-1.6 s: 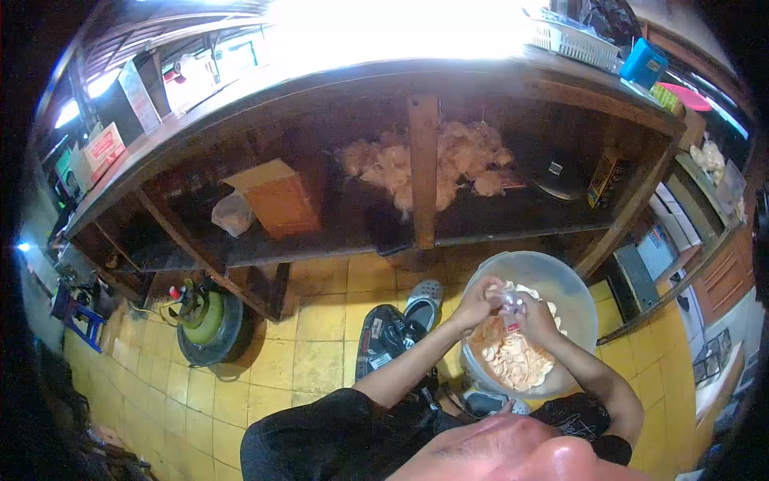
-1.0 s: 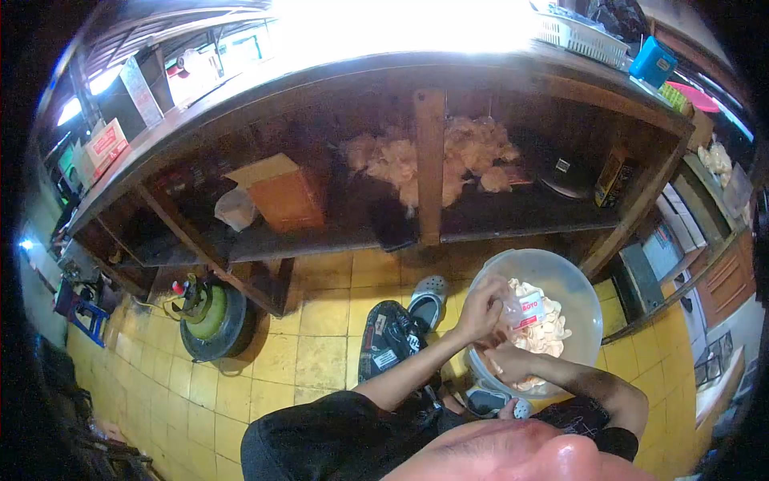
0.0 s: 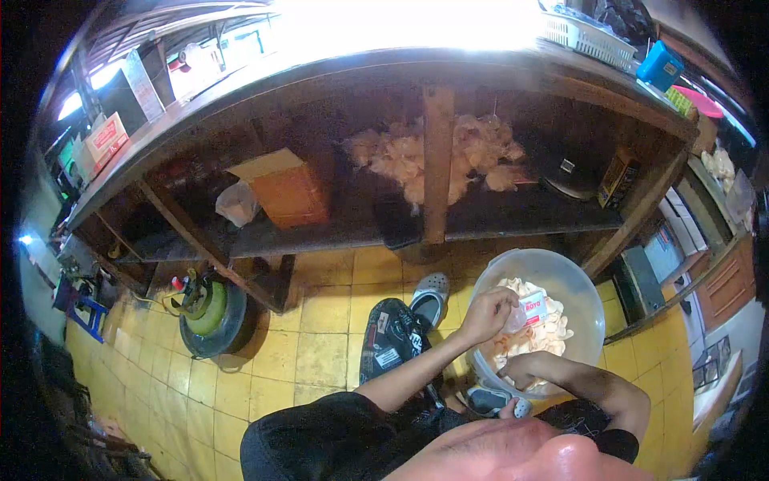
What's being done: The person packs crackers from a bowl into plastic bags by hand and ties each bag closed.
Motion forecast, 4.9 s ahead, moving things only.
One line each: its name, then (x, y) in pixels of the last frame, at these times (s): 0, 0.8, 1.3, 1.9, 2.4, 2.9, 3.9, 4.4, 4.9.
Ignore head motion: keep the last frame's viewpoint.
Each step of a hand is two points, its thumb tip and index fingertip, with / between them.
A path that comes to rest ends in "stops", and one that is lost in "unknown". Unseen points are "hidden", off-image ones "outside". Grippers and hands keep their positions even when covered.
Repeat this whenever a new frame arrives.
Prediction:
handful of pale crackers: hidden (520, 347) (530, 322) (522, 319) (520, 312) (520, 309) hidden hidden hidden
left hand: (507, 303)/(514, 305) (508, 302)/(512, 300) (525, 314)/(525, 302) (517, 307)/(520, 297) (512, 300)/(517, 290) (508, 296)/(514, 292) (511, 298)/(512, 297) (507, 305)/(511, 297) (508, 310)/(512, 311)
right hand: (515, 390)/(501, 383) (522, 362)/(510, 346) (526, 333)/(519, 312) (517, 319)/(519, 307) (519, 310)/(521, 302) (519, 315)/(518, 299) (510, 391)/(497, 375) (496, 375)/(491, 364) (492, 378)/(489, 368)

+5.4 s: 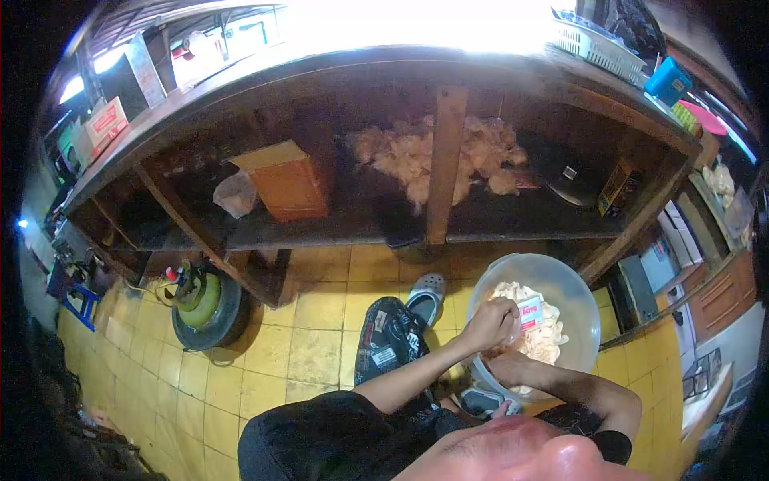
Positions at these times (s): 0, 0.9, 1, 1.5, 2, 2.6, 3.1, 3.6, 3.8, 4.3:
handful of pale crackers: hidden hidden hidden (509, 381) (533, 334) (523, 311) hidden hidden hidden hidden
left hand: (510, 315)/(514, 314) (511, 314)/(514, 313) (510, 314)/(514, 313) (509, 315)/(514, 314) (515, 303)/(511, 296) (517, 313)/(518, 300) (518, 309)/(515, 297) (514, 312)/(518, 305) (510, 314)/(519, 298) (511, 311)/(515, 298)
right hand: (493, 378)/(491, 369) (514, 396)/(501, 390) (509, 393)/(495, 385) (516, 394)/(494, 389) (535, 334)/(524, 328) (519, 324)/(524, 305) (516, 325)/(515, 316) (521, 320)/(516, 316) (521, 313)/(519, 300) (518, 315)/(524, 293)

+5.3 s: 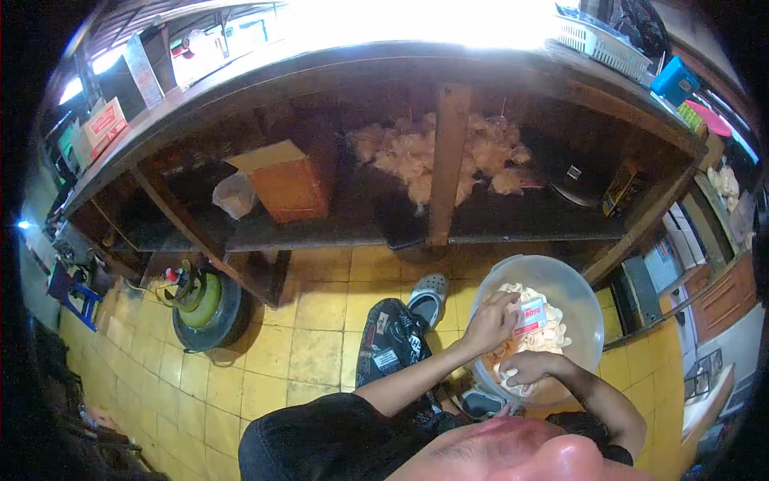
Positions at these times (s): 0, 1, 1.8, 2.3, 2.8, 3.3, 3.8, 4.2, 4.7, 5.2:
clear plastic bag with red and white label: (529, 316) (524, 316) (522, 315) (528, 319) (527, 318) (527, 321) (521, 331) (521, 330) (524, 328) (516, 348)
handful of pale crackers: (509, 375) (524, 319) hidden hidden hidden hidden hidden hidden hidden hidden
left hand: (515, 312)/(516, 295) (516, 316)/(521, 304) (513, 310)/(522, 296) (521, 314)/(529, 301) (524, 326)/(532, 308) (514, 316)/(520, 305) (532, 336)/(535, 309) (526, 333)/(525, 328) (527, 330)/(527, 325) (530, 338)/(531, 327)
right hand: (509, 387)/(503, 377) (518, 332)/(522, 314) (511, 340)/(519, 307) (518, 331)/(525, 303) (524, 328)/(526, 302) (533, 325)/(530, 314) (530, 314)/(528, 311) (576, 290)/(577, 279) (561, 300)/(557, 300) (534, 308)/(516, 327)

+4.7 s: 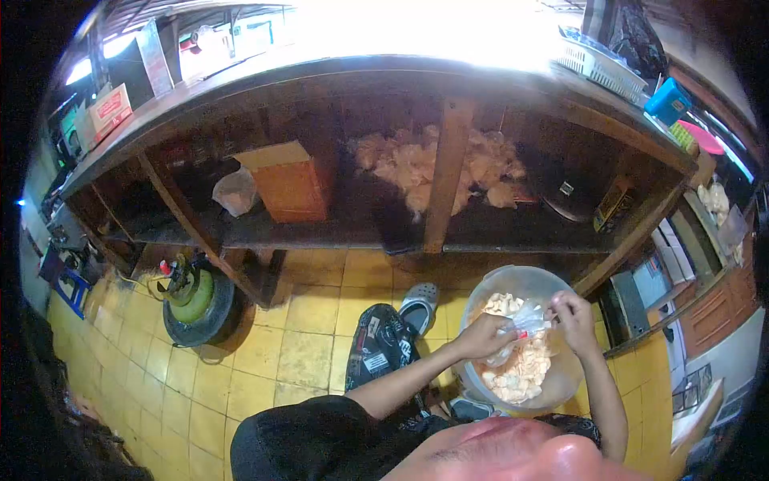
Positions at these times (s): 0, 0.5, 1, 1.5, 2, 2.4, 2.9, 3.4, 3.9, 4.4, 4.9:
clear plastic bag with red and white label: (514, 333) (506, 352) (515, 327) (488, 286) (499, 283) (481, 289) (514, 343) (516, 357) (522, 353) (527, 339) (529, 344)
left hand: (517, 335)/(517, 330) (520, 342)/(521, 332) (526, 328)/(530, 336) (513, 300)/(522, 308) (513, 301)/(509, 322) (504, 308)/(518, 309) (522, 328)/(517, 345) (525, 331)/(523, 324) (528, 336)/(526, 326) (525, 330)/(521, 320) (524, 326)/(524, 316)
right hand: (550, 307)/(547, 307) (525, 312)/(506, 332) (536, 317)/(539, 321) (526, 319)/(532, 313) (535, 323)/(531, 335) (548, 304)/(542, 307) (530, 338)/(527, 328) (534, 323)/(534, 321) (529, 324)/(532, 317) (534, 316)/(533, 308) (532, 317)/(535, 302)

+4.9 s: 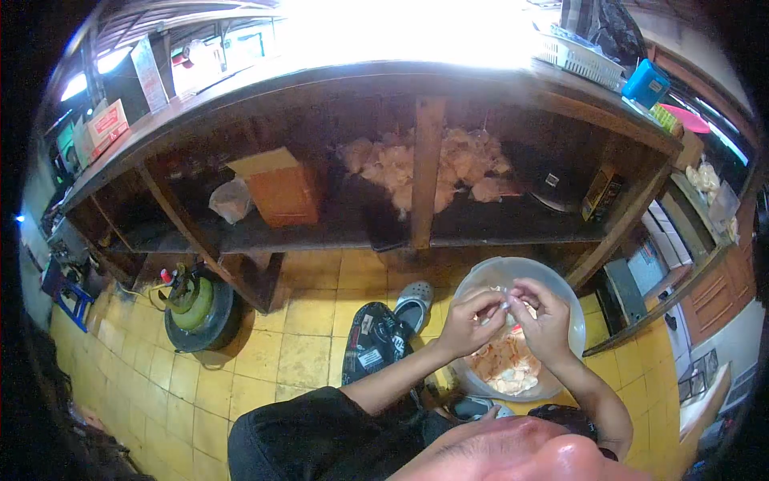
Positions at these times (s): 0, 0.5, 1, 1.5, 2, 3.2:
clear plastic bag with red and white label: (512, 327) (498, 341) (512, 321) (510, 321) (505, 329) (500, 330)
left hand: (505, 310)/(505, 300) (502, 312)/(505, 304) (509, 310)/(507, 301) (508, 315)/(505, 304) (510, 327)/(504, 314) (501, 308)/(501, 301)
right hand: (513, 300)/(514, 285) (509, 309)/(515, 292) (516, 301)/(526, 288) (515, 305)/(523, 282) (509, 319)/(522, 294) (513, 311)/(513, 303)

